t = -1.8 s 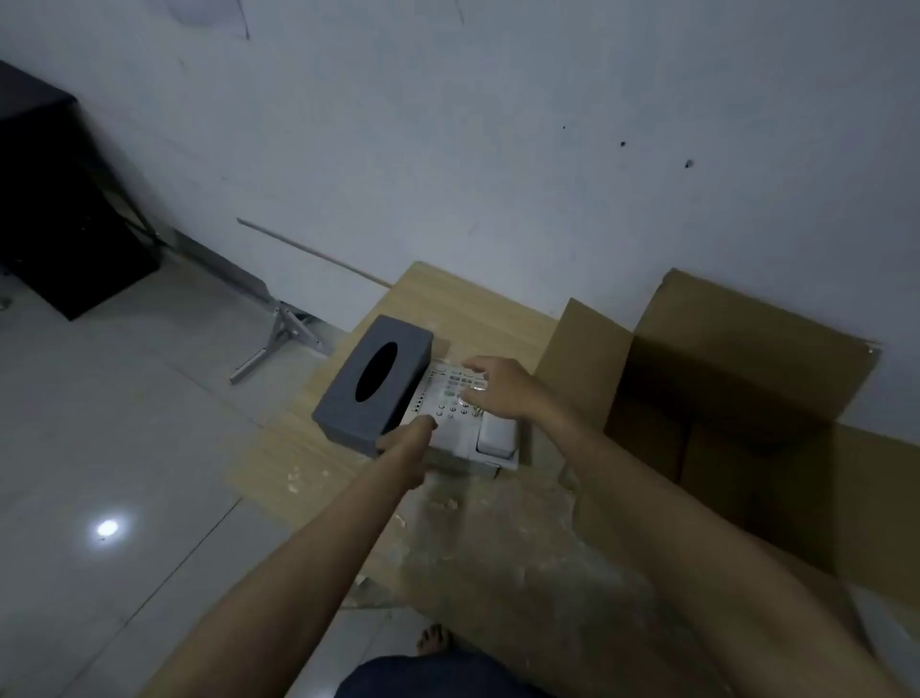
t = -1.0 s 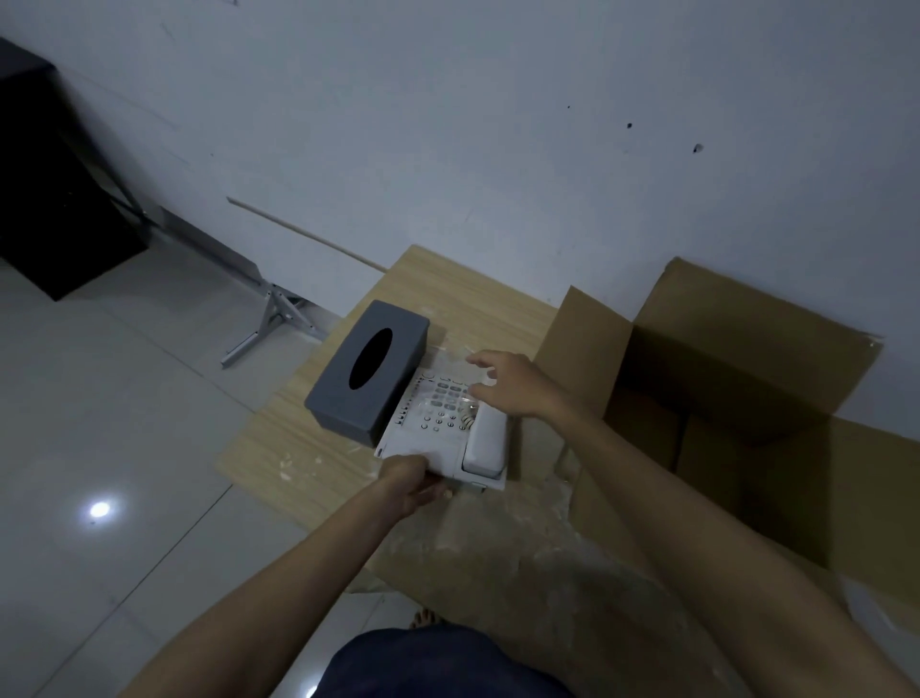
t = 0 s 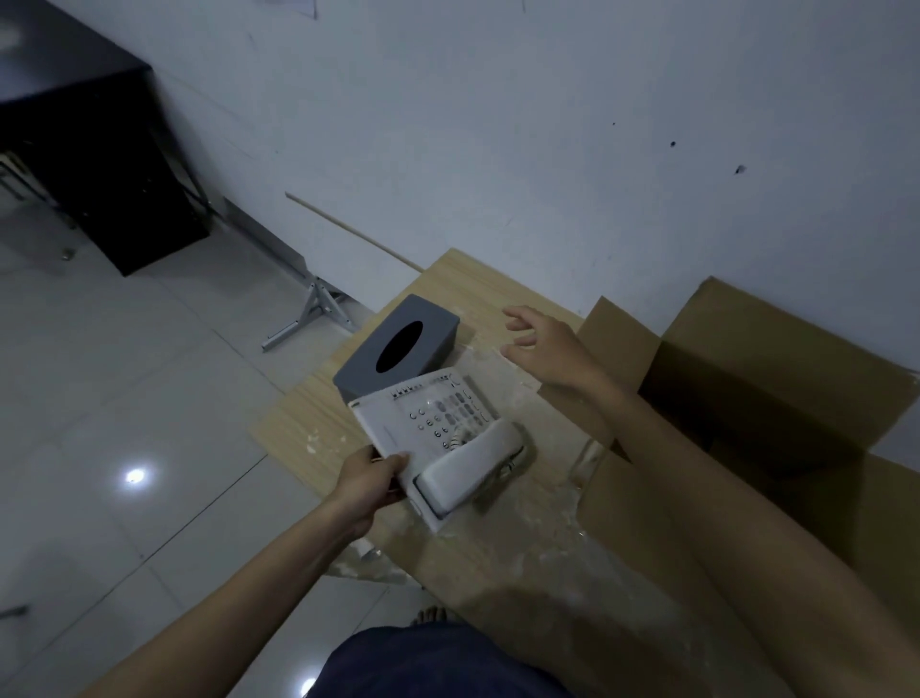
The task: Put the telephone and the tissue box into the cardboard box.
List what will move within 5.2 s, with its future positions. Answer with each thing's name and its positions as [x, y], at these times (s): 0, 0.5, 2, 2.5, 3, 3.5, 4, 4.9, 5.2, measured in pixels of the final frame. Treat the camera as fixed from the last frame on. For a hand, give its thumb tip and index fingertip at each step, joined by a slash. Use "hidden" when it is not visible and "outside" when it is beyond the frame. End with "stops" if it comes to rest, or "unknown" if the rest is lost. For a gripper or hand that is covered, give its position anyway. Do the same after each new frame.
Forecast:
white desk telephone: [438, 439] [429, 333] [697, 436] [680, 436] stops
gray tissue box: [400, 348] [400, 348] [400, 348] [400, 348] [400, 348] [400, 348] [402, 339] [503, 279] [650, 288]
left hand: [405, 455]/[407, 448] [374, 314]/[379, 317] [710, 460]/[706, 383] [663, 466]/[676, 428] [665, 444]/[676, 417] [562, 375]/[568, 357] [433, 371]/[423, 342] [510, 292]/[503, 247] [630, 299]/[623, 251]
right hand: [500, 344]/[505, 306] [537, 327]/[542, 296] [722, 472]/[707, 482] [702, 465]/[695, 468] [700, 446]/[701, 455] [599, 350]/[599, 332] [473, 346]/[471, 334] [570, 319]/[577, 294] [693, 335]/[720, 306]

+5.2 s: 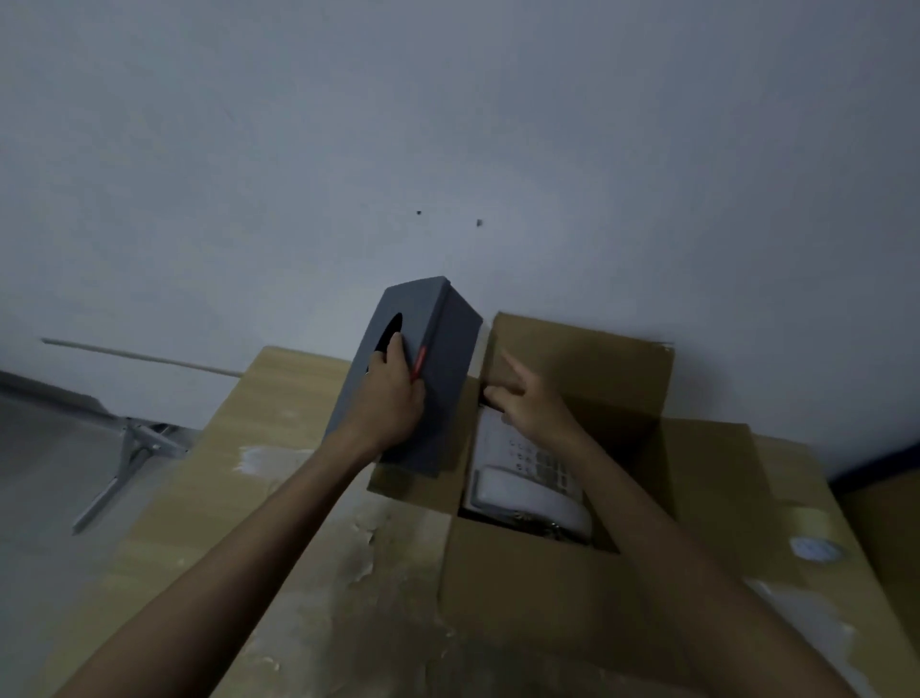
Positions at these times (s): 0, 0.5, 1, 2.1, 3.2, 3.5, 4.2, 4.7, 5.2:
gray tissue box: [407, 374] [601, 436] [627, 471] [657, 482] [652, 493] [664, 507] [638, 499] [650, 501] [656, 498]
left hand: [417, 372]/[397, 327] [579, 422]/[574, 405] [594, 462]/[602, 458] [661, 483]/[619, 435] [633, 490]/[611, 446] [643, 501]/[620, 457] [605, 495]/[592, 479] [646, 525]/[603, 469] [656, 525]/[623, 472]
right hand: [485, 386]/[501, 347] [638, 426]/[649, 389] [637, 466]/[657, 425] [659, 499]/[672, 456] [634, 511]/[649, 476] [641, 527]/[657, 490] [632, 530]/[647, 497] [640, 526]/[654, 490] [659, 525]/[660, 498]

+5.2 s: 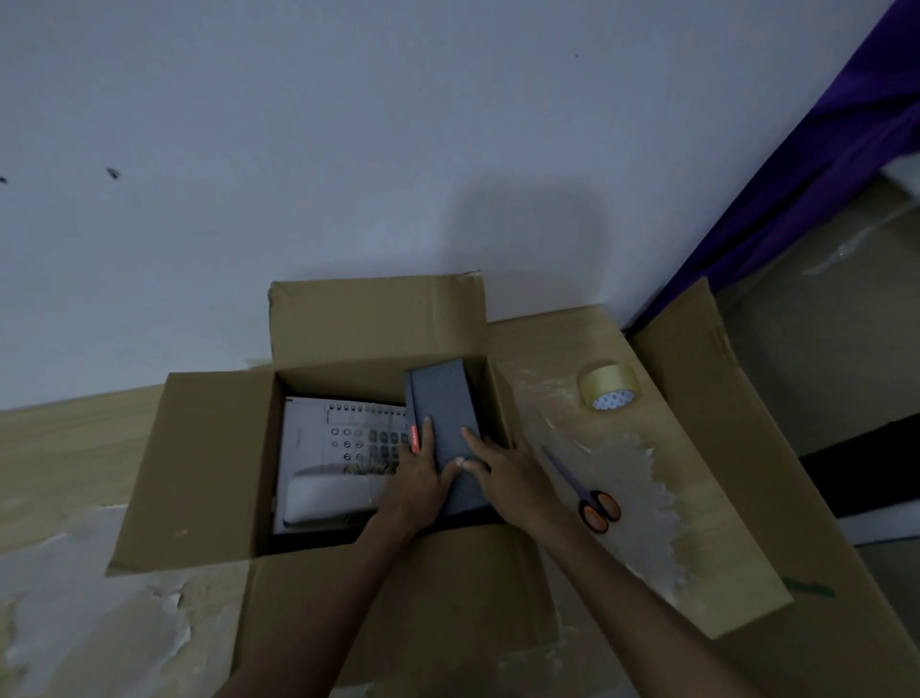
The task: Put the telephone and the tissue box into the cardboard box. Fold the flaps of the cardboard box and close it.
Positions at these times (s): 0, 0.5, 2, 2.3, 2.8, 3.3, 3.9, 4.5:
gray tissue box: [447, 436] [463, 440] [457, 469] hidden hidden hidden hidden hidden
cardboard box: [385, 468] [385, 468] [376, 499] [387, 483] [382, 481] [387, 462] [387, 444] [386, 447]
left hand: [462, 456]/[425, 413] [478, 469]/[454, 430] [255, 447]/[254, 412] [284, 533]/[310, 503] [270, 587]/[293, 537] [291, 504]/[256, 422] [338, 332]/[329, 272] [308, 391]/[317, 385]
right hand: [462, 456]/[465, 424] [483, 483]/[486, 442] [469, 431]/[472, 371] [472, 491]/[455, 478] [500, 528]/[496, 496] [481, 456]/[466, 427] [473, 445]/[473, 433] [484, 437]/[470, 346]

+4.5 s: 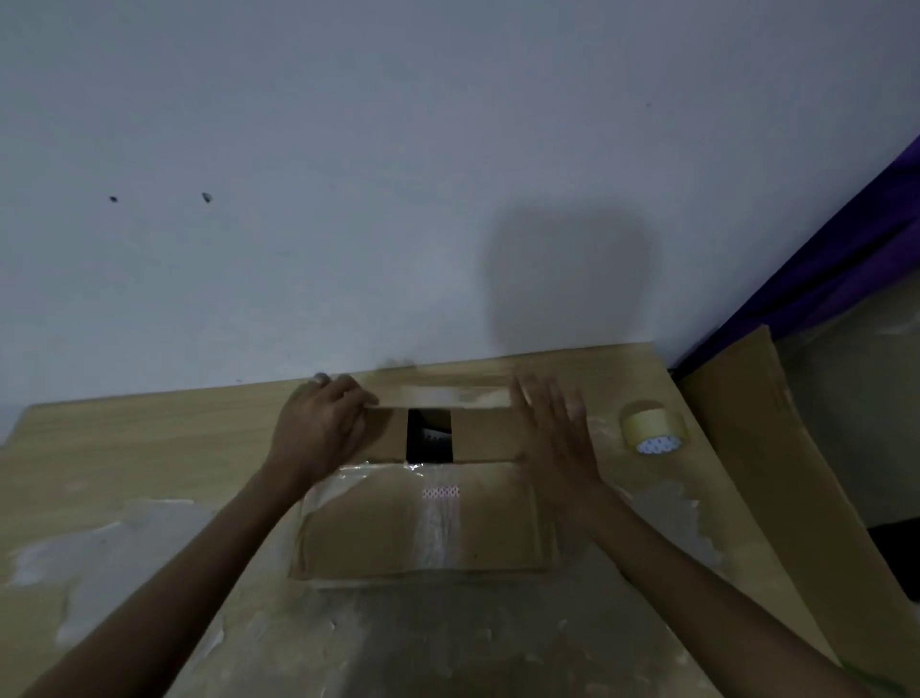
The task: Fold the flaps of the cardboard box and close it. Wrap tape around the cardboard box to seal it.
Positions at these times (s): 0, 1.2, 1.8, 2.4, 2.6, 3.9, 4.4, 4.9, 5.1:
roll of clear packing tape: [654, 432] [648, 430] [634, 384] [569, 334] [538, 340] [431, 453] [423, 432] [428, 422] [427, 421]
left hand: [359, 412]/[367, 406] [605, 408]/[606, 403] [587, 359]/[588, 358] [523, 333]/[542, 371] [488, 366]/[490, 363] [421, 392]/[428, 374] [416, 348]/[424, 344] [434, 388]/[437, 386] [434, 384]/[439, 385]
right hand: [524, 473]/[518, 380] [658, 440]/[652, 400] [633, 394]/[626, 351] [575, 336]/[565, 285] [542, 342]/[538, 288] [403, 476]/[453, 397] [398, 439]/[437, 378] stops

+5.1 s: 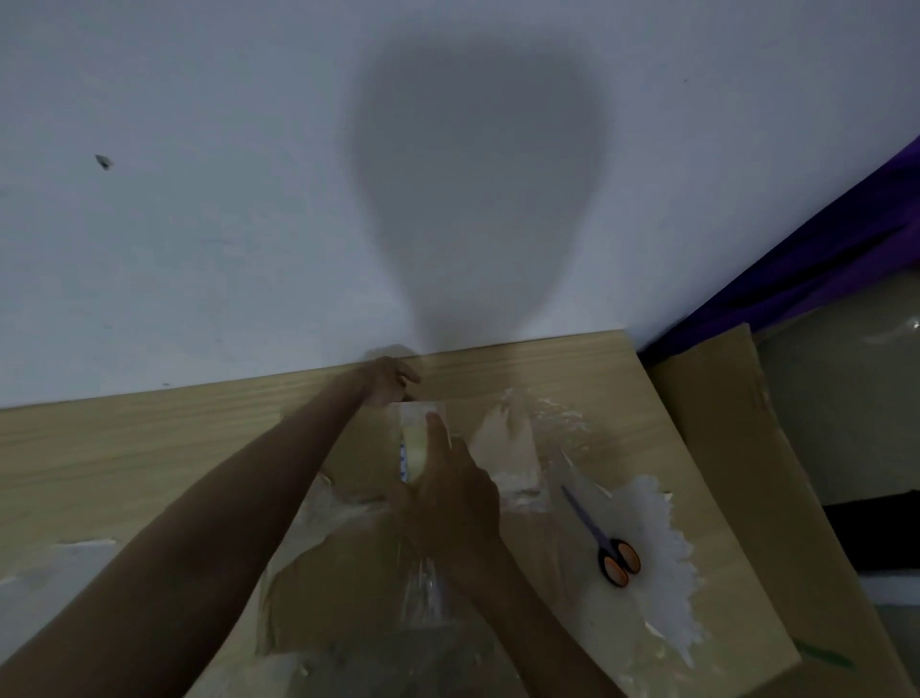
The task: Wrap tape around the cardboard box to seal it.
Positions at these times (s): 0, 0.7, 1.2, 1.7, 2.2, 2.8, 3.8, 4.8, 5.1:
cardboard box: [410, 524] [410, 524] [410, 524] [410, 524] [410, 524] [410, 524] [445, 586] [424, 461] [420, 442]
roll of clear packing tape: [417, 449] [421, 458] [421, 472] [424, 606] [424, 641] [422, 672] [486, 619] [437, 382] [427, 369]
left hand: [413, 390]/[417, 390] [387, 452]/[367, 424] [406, 644]/[375, 526] [410, 627]/[377, 515] [410, 623]/[383, 504] [395, 636]/[382, 512] [314, 592]/[285, 618] [431, 530]/[390, 410] [406, 485]/[383, 387]
right hand: [392, 471]/[432, 400] [391, 486]/[436, 426] [409, 463]/[425, 435] [387, 640]/[411, 564] [391, 653]/[431, 564] [387, 672]/[428, 578] [547, 557]/[609, 509] [412, 420]/[469, 330] [404, 396]/[441, 318]

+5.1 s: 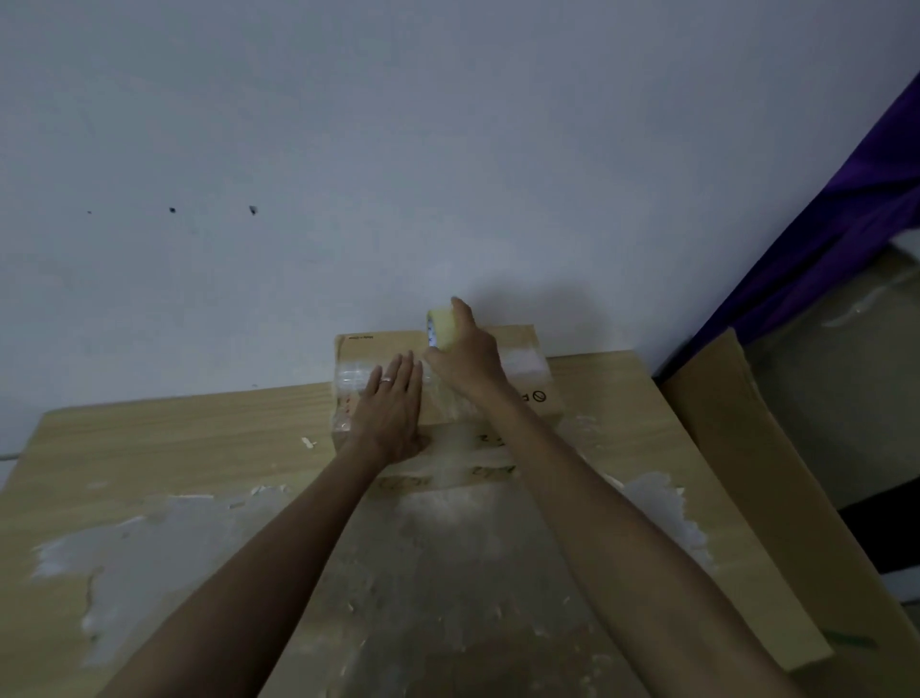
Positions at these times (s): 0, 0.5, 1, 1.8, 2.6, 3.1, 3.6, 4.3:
cardboard box: [443, 403] [443, 403] [440, 398] [444, 448] [446, 422] stops
roll of clear packing tape: [446, 331] [464, 454] [462, 474] [460, 457] [447, 365] [432, 343] [451, 420] [449, 499]
left hand: [433, 433]/[416, 356] [435, 424]/[413, 350] [407, 441]/[394, 377] [362, 405]/[335, 400] [394, 395]/[354, 358] [450, 454]/[425, 407] [444, 479]/[417, 400] [438, 492]/[417, 399]
right hand: [429, 347]/[455, 298] [441, 454]/[446, 415] [502, 439]/[531, 398] [529, 388]/[549, 385] [503, 387]/[515, 358] [419, 357]/[435, 334] [425, 432]/[460, 385] [422, 498]/[446, 449]

